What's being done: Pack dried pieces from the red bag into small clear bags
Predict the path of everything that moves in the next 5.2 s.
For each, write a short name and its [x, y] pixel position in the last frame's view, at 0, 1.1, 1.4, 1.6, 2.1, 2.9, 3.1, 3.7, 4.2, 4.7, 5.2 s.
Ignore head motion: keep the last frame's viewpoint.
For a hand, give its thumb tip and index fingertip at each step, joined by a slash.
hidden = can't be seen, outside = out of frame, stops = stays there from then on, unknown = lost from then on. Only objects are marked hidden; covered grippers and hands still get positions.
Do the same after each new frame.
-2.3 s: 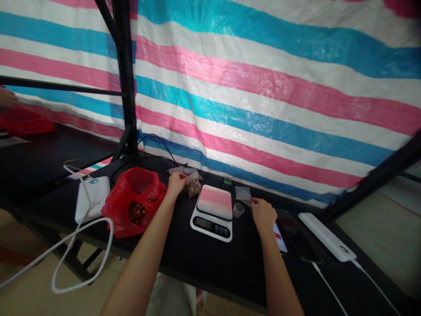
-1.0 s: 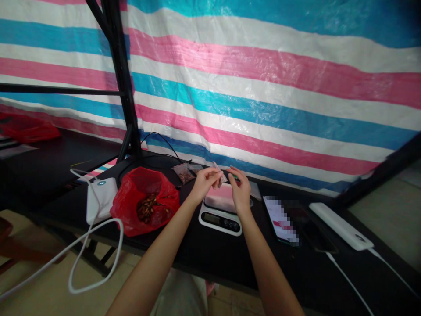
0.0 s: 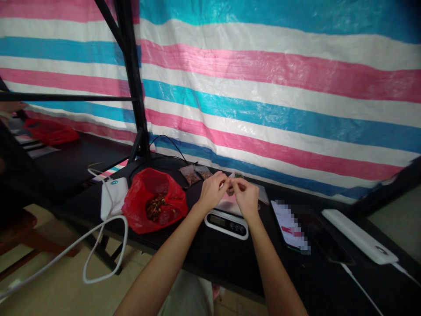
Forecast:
small clear zip bag: [230, 186] [179, 180] [169, 180] [165, 184] [150, 194] [145, 194] [145, 193] [152, 188] [147, 190] [150, 183] [192, 188]
left hand: [228, 178]/[227, 186] [146, 199]/[143, 191] [140, 189]/[139, 190] [138, 189]/[139, 190] [126, 181]/[126, 186] [133, 187]/[131, 186] [130, 183]/[132, 185] [136, 178]/[138, 179] [136, 180]/[137, 181] [132, 174]/[133, 174] [185, 199]/[187, 184]
right hand: [233, 179]/[229, 183] [179, 183]/[180, 179] [171, 182]/[173, 179] [164, 184]/[166, 180] [157, 190]/[156, 185] [151, 183]/[152, 183] [152, 183]/[153, 183] [157, 173]/[159, 173] [158, 177]/[161, 177] [163, 177]/[165, 177] [198, 176]/[198, 164]

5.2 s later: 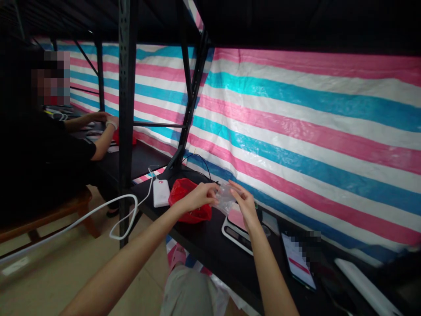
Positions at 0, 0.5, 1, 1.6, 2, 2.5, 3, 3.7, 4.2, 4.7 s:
small clear zip bag: [224, 197] [254, 217] [267, 203] [262, 208] [261, 212] [254, 216] [256, 216] stops
left hand: [219, 202]/[221, 193] [244, 220]/[242, 216] [258, 206]/[254, 205] [254, 207]/[251, 208] [249, 207]/[249, 208] [246, 205]/[248, 207] [247, 207]/[249, 208] [246, 209]/[250, 211] stops
right hand: [230, 190]/[229, 182] [252, 204]/[250, 202] [265, 208]/[263, 209] [261, 213]/[260, 214] [262, 216]/[260, 215] [261, 215]/[258, 215] stops

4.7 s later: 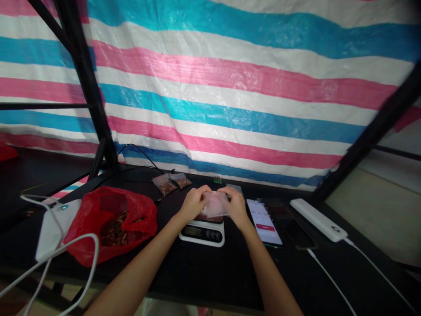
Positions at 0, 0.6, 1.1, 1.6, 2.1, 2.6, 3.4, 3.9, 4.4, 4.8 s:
small clear zip bag: [216, 204] [219, 186] [214, 179] [233, 188] [235, 192] stops
small clear zip bag: [164, 184] [164, 184] [164, 184] [164, 184] [164, 184] [173, 180] [215, 192] [220, 199] [209, 200] [205, 218]
left hand: [207, 197]/[212, 196] [208, 189]/[207, 199] [207, 186]/[207, 200] [177, 183]/[175, 175] [173, 186]/[172, 179] [180, 176]/[182, 176] [215, 195]/[210, 181] [211, 200]/[211, 201] [211, 191]/[207, 196] [216, 217]/[210, 215]
right hand: [220, 195]/[216, 194] [227, 187]/[224, 196] [219, 192]/[220, 197] [241, 192]/[242, 202] [244, 190]/[249, 197] [222, 191]/[220, 193] [222, 190]/[217, 184] [227, 186]/[223, 186] [217, 193]/[215, 202] [211, 206]/[215, 221]

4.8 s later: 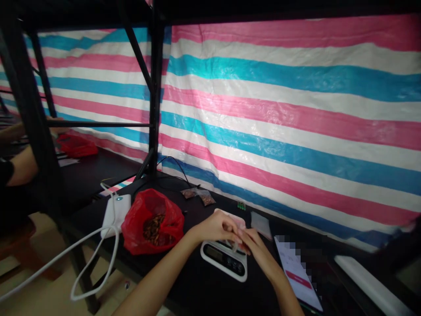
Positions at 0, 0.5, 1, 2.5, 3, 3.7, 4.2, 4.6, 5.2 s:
small clear zip bag: [236, 239] [192, 249] [129, 205] [133, 210] [140, 208] [136, 211] [140, 201] [145, 201] [160, 192]
left hand: [241, 244]/[235, 240] [197, 229]/[194, 232] [146, 184]/[139, 192] [143, 210]/[142, 198] [146, 204]/[147, 201] [146, 199]/[147, 199] [149, 208]/[154, 197] [151, 209]/[155, 203] [166, 205]/[167, 205]
right hand: [237, 231]/[239, 248] [216, 237]/[225, 259] [173, 203]/[160, 205] [153, 205]/[149, 202] [159, 203]/[155, 199] [162, 200]/[161, 200] [166, 193]/[164, 194] [159, 194]/[159, 188] [175, 191]/[177, 174]

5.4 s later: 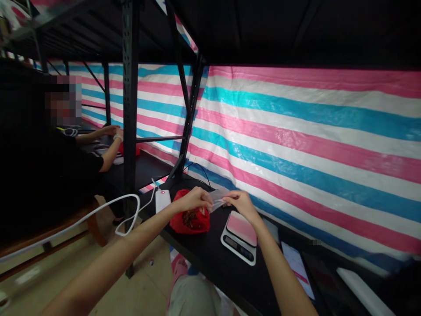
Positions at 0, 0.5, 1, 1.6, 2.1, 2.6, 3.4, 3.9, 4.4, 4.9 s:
small clear zip bag: [219, 197] [246, 211] [255, 210] [253, 215] [252, 216] [255, 209] [260, 214] [256, 212] stops
left hand: [214, 207]/[213, 207] [242, 218]/[239, 220] [250, 213]/[248, 218] [248, 212]/[248, 217] [246, 213]/[246, 217] [249, 214]/[247, 217] [254, 220]/[253, 223] [254, 221]/[253, 223] [250, 217]/[248, 226] [251, 217]/[248, 227]
right hand: [224, 198]/[223, 200] [248, 213]/[246, 212] [260, 218]/[257, 218] [258, 220]/[255, 221] [259, 221]/[256, 224] [259, 221]/[257, 223] [255, 223]/[254, 224] [256, 222]/[253, 222] [259, 220]/[253, 225] [261, 221]/[258, 227]

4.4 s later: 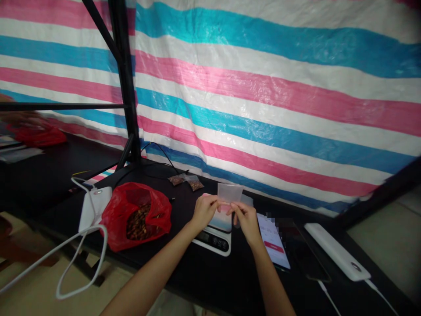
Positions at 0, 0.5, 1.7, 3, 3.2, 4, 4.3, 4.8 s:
small clear zip bag: [229, 196] [228, 195] [243, 201] stops
small clear zip bag: [194, 183] [194, 183] [194, 183] [197, 188] [200, 178] [225, 202] [227, 201] [221, 211]
left hand: [221, 201]/[220, 212] [222, 201]/[220, 212] [195, 190]/[196, 183] [194, 189]/[192, 187] [202, 182]/[196, 184] [230, 212]/[231, 212] [231, 211]/[231, 214] [220, 200]/[217, 203]
right hand: [231, 204]/[226, 209] [235, 203]/[231, 210] [258, 204]/[260, 212] [244, 202]/[240, 211] [240, 201]/[237, 211] [226, 206]/[229, 207] [230, 206]/[230, 211] [227, 206]/[230, 213]

